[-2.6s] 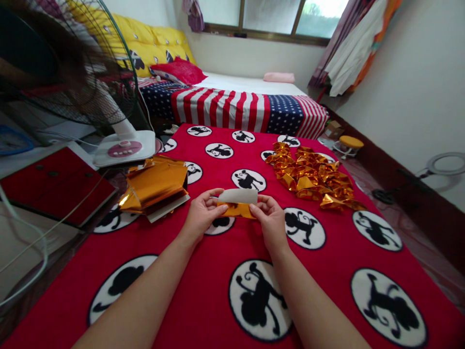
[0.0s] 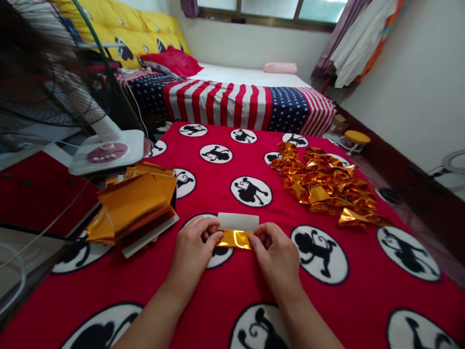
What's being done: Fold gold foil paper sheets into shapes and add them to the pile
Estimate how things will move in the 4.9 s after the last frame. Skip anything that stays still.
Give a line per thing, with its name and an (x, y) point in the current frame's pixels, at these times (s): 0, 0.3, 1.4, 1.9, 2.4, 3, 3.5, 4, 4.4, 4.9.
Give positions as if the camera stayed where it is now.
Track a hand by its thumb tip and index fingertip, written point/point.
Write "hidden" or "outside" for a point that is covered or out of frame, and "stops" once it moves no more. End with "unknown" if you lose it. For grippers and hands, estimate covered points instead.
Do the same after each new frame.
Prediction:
left hand: (218, 233)/(220, 226) (219, 231)/(222, 228) (232, 238)/(225, 233) (229, 238)/(224, 232) (223, 238)/(224, 233) (225, 242)/(223, 234) (227, 240)/(223, 233) (228, 244)/(223, 235) (240, 247)/(223, 233) (212, 244)/(223, 231)
right hand: (254, 236)/(257, 239) (253, 235)/(255, 236) (257, 233)/(253, 234) (236, 239)/(253, 235) (256, 244)/(254, 236) (258, 245)/(254, 236) (259, 244)/(254, 235) (247, 244)/(253, 234) (257, 248)/(253, 234) (257, 248)/(253, 234)

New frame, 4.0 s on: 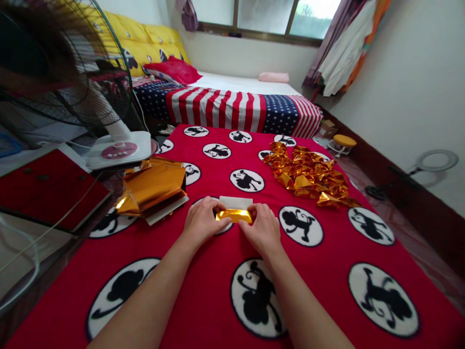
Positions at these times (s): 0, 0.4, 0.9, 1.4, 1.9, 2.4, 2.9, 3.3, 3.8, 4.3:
gold foil paper sheet with white backing: (235, 209) (236, 209) (236, 209) (236, 208) (236, 209) (236, 209) (235, 209) (236, 211) (237, 210) (241, 198)
left hand: (228, 219)/(224, 213) (238, 221)/(224, 211) (216, 220)/(224, 211) (227, 219)/(224, 212) (221, 220)/(224, 212) (233, 219)/(225, 212) (216, 217)/(225, 211) (228, 216)/(222, 210) (228, 217)/(221, 195) (226, 201)/(216, 188)
right hand: (244, 220)/(249, 212) (252, 222)/(249, 212) (252, 222)/(249, 213) (246, 220)/(249, 213) (251, 223)/(248, 212) (239, 218)/(249, 212) (259, 225)/(248, 212) (259, 213)/(260, 203) (245, 214)/(250, 199) (246, 204)/(248, 202)

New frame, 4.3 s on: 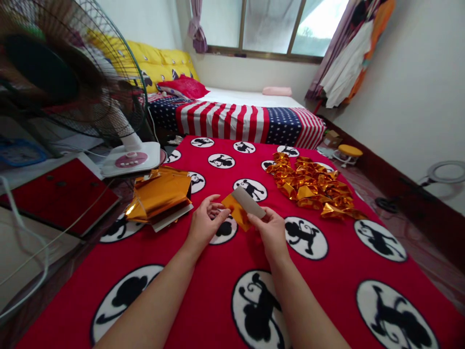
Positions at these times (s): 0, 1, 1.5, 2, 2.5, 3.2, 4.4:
gold foil paper sheet with white backing: (243, 207) (234, 211) (227, 207) (229, 214) (234, 215) (235, 216) (236, 219)
left hand: (229, 210)/(219, 197) (226, 207)/(222, 212) (220, 204)/(209, 201) (224, 207)/(214, 203) (228, 226)/(236, 225) (235, 233)/(242, 236) (233, 231)/(231, 234)
right hand: (248, 213)/(251, 212) (242, 216)/(242, 214) (252, 217)/(254, 201) (241, 219)/(237, 220) (243, 224)/(240, 227) (243, 235)/(243, 236) (243, 239)/(244, 242)

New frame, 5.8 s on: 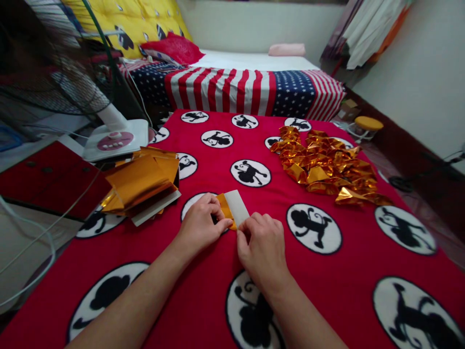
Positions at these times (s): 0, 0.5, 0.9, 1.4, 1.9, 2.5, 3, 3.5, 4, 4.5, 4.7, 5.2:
gold foil paper sheet with white backing: (232, 209) (232, 210) (232, 209) (232, 211) (233, 211) (231, 211) (233, 214) (240, 222) (230, 216) (227, 213) (227, 213) (226, 217)
left hand: (229, 220)/(223, 225) (228, 220)/(228, 219) (233, 221)/(229, 221) (235, 225)/(230, 221) (229, 219)/(230, 221) (230, 221)/(229, 220) (227, 220)/(216, 196) (225, 213)/(222, 194) (221, 211)/(221, 205) (219, 211)/(216, 210) (217, 213)/(219, 214) (219, 228)/(217, 229)
right hand: (241, 230)/(241, 234) (243, 229)/(241, 235) (242, 231)/(242, 235) (249, 239)/(242, 232) (247, 241)/(234, 234) (250, 226)/(240, 225) (224, 199)/(229, 197) (243, 202)/(250, 207) (252, 208)/(254, 200) (227, 235)/(222, 235) (223, 234)/(220, 238) (234, 237)/(230, 242)

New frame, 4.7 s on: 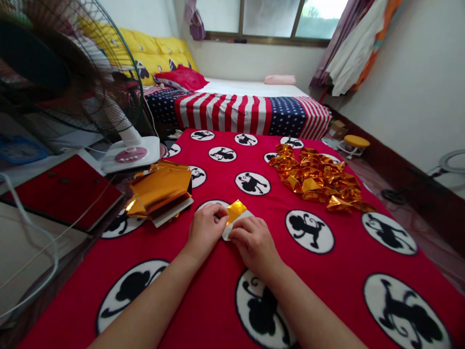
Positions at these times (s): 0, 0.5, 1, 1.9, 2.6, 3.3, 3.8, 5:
left hand: (225, 217)/(227, 218) (227, 230)/(226, 231) (229, 240)/(229, 234) (229, 241)/(229, 235) (225, 232)/(229, 234) (227, 234)/(229, 234) (227, 232)/(228, 235) (230, 238)/(227, 234)
right hand: (231, 234)/(229, 239) (241, 238)/(238, 241) (238, 237)/(236, 239) (236, 231)/(234, 229) (237, 233)/(236, 228) (237, 231)/(236, 226) (238, 231)/(236, 227) (245, 230)/(241, 222)

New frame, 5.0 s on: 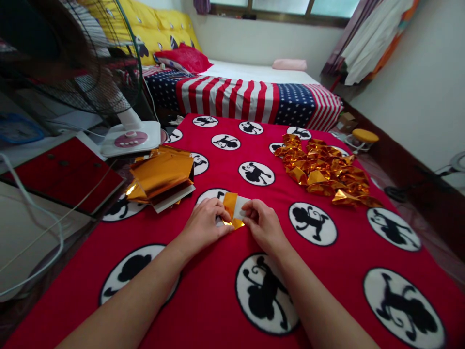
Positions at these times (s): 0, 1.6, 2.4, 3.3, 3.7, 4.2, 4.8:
right hand: (247, 219)/(243, 212) (257, 226)/(257, 226) (244, 219)/(244, 227) (241, 220)/(241, 227) stops

